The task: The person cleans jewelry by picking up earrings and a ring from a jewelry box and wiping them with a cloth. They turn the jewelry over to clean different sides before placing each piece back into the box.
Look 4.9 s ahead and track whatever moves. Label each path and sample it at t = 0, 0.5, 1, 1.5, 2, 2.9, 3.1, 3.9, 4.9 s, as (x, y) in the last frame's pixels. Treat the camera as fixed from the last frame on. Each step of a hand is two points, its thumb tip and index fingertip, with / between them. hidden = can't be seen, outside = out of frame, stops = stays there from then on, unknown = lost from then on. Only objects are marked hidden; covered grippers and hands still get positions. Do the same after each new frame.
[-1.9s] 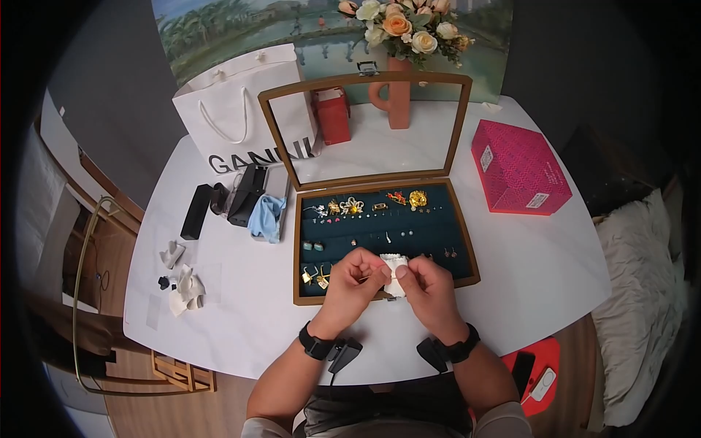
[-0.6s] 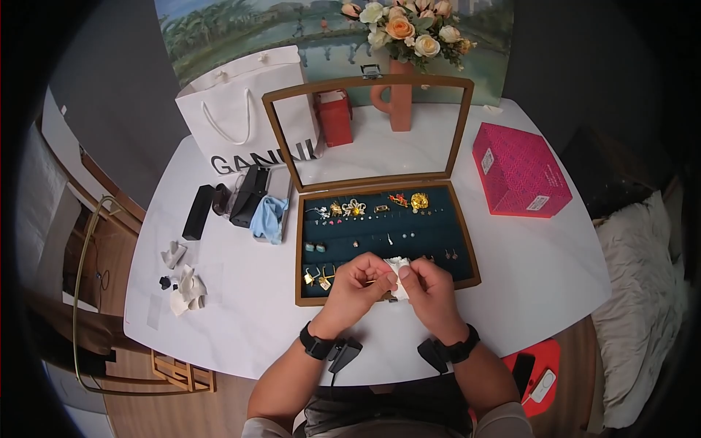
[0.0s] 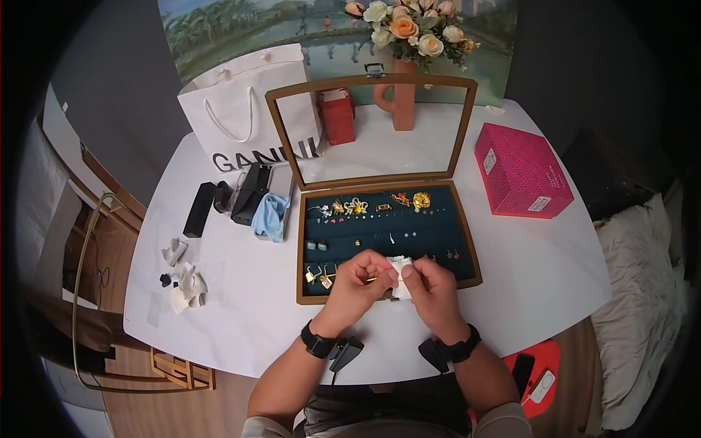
white polishing cloth: (401, 277) (404, 273) (412, 271) (418, 268) (423, 270) (418, 270) stops
gold hoop earring with dangling bars: (390, 278) (392, 276) (337, 277) hidden hidden hidden hidden hidden hidden
left hand: (394, 274)/(392, 270) (394, 275)/(395, 270) (331, 278)/(331, 276) (349, 262)/(350, 260) (354, 267)/(356, 264) (349, 265)/(350, 264) (352, 256)/(353, 256) (349, 281)/(351, 278) (365, 271)/(363, 270)
right hand: (404, 271)/(407, 280) (410, 267)/(413, 277) (420, 262)/(425, 277) (428, 259)/(430, 273) (434, 260)/(433, 272) (429, 260)/(428, 272) stops

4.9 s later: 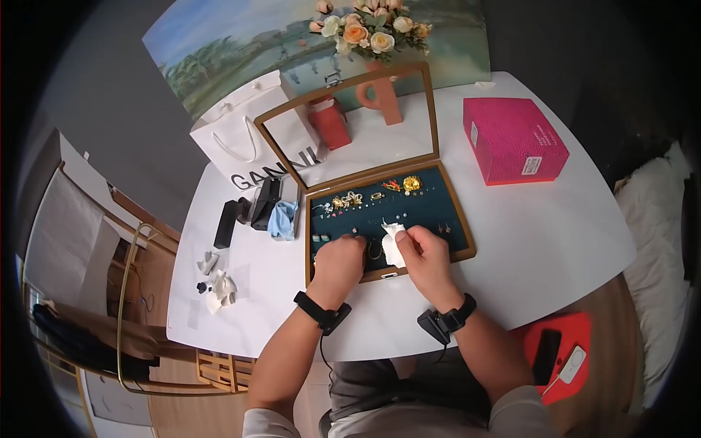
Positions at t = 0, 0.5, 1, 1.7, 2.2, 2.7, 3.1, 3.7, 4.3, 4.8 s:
white polishing cloth: (393, 244) (403, 236) (390, 237) (386, 249) (377, 246) (413, 227) (376, 252) (388, 255) (385, 249) (379, 255)
gold hoop earring with dangling bars: (351, 253) (344, 252) (381, 239) (373, 253) (368, 246) (371, 244) (373, 249) (375, 256) stops
left hand: (359, 253)/(357, 252) (335, 249)/(335, 249) (376, 243)/(377, 241) (364, 253)/(368, 250) (359, 248)/(364, 247) (362, 245)/(366, 243) (375, 250)/(376, 248) (379, 253)/(382, 251) (385, 257)/(386, 253) (377, 247)/(381, 244)
right hand: (400, 234)/(407, 248) (419, 220)/(399, 225) (407, 228)/(386, 243) (406, 228)/(380, 243) (380, 252)/(374, 237) (412, 221)/(413, 224) (402, 241)/(393, 250) (388, 244)/(395, 252) (390, 239)/(398, 251) (384, 244)/(392, 255)

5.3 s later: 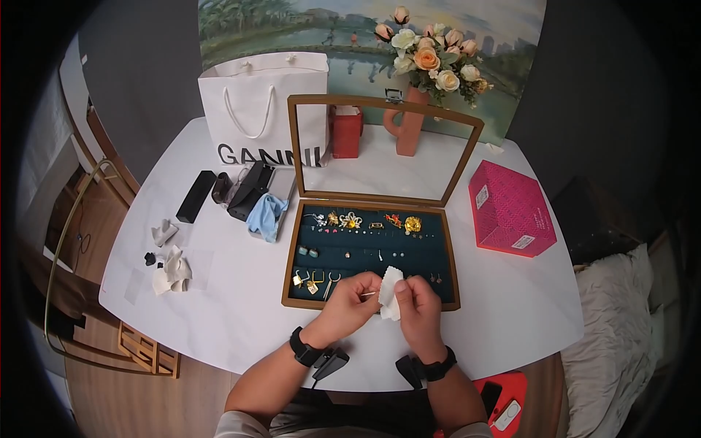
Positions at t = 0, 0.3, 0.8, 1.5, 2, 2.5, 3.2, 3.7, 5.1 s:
white polishing cloth: (390, 292) (391, 294) (389, 299) (384, 307) (393, 293) (391, 293) (392, 289) (381, 300) (397, 303)
gold hoop earring with dangling bars: (372, 293) (374, 295) (372, 293) (367, 281) (368, 280) (374, 280) hidden hidden hidden
left hand: (387, 296)/(387, 296) (388, 299)/(386, 301) (389, 293)/(386, 296) (381, 283)/(377, 286) (380, 283)/(375, 285) (380, 289)/(380, 285) (379, 291)/(379, 265) (379, 309)/(382, 259) (386, 300)/(375, 293)
right hand: (399, 283)/(399, 294) (399, 284)/(399, 294) (400, 284)/(394, 296) (390, 291)/(389, 304) (402, 282)/(398, 292) (400, 282)/(397, 289) (404, 285)/(406, 295) (385, 296)/(390, 299) (401, 288)/(386, 287)

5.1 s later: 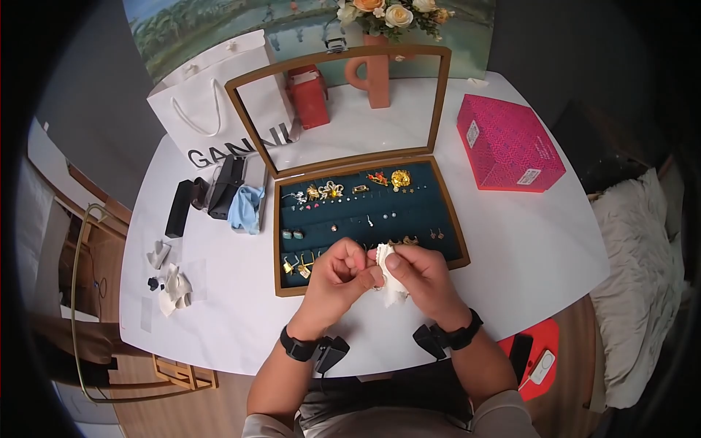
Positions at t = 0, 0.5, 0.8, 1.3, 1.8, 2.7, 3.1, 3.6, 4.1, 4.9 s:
left hand: (378, 274)/(362, 268) (372, 280)/(359, 266) (376, 278)/(376, 275) stops
right hand: (390, 258)/(375, 258) (383, 270)/(369, 272) (383, 261)/(378, 267) (380, 257)/(374, 256) (389, 252)/(381, 254) (388, 253)/(381, 256) stops

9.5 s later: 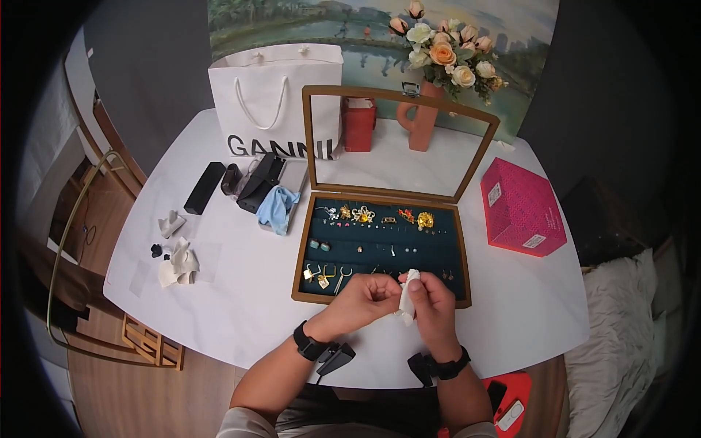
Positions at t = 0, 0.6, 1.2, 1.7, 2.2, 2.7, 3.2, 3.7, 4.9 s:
white polishing cloth: (407, 297) (403, 298) (401, 299) (397, 301) (391, 304) (391, 305) (391, 305) (395, 304) (403, 305)
gold hoop earring with dangling bars: (401, 291) (403, 275) (398, 269) (393, 265) (393, 264) (395, 266) (397, 267) (398, 268) (398, 275)
left hand: (401, 302)/(401, 303) (401, 290)/(400, 293) (396, 281)/(397, 283) (393, 277)/(393, 279) (393, 276)/(394, 278) (394, 279)/(395, 280) (395, 280)/(396, 280) (394, 281)/(396, 281) (400, 288)/(400, 291)
right hand: (414, 281)/(402, 281) (410, 283)/(408, 284) (407, 285)/(406, 291) (404, 288)/(404, 294) (400, 291)/(398, 296) (399, 292)/(399, 296) (399, 291)/(398, 296) (403, 288)/(402, 293) (411, 283)/(410, 290)

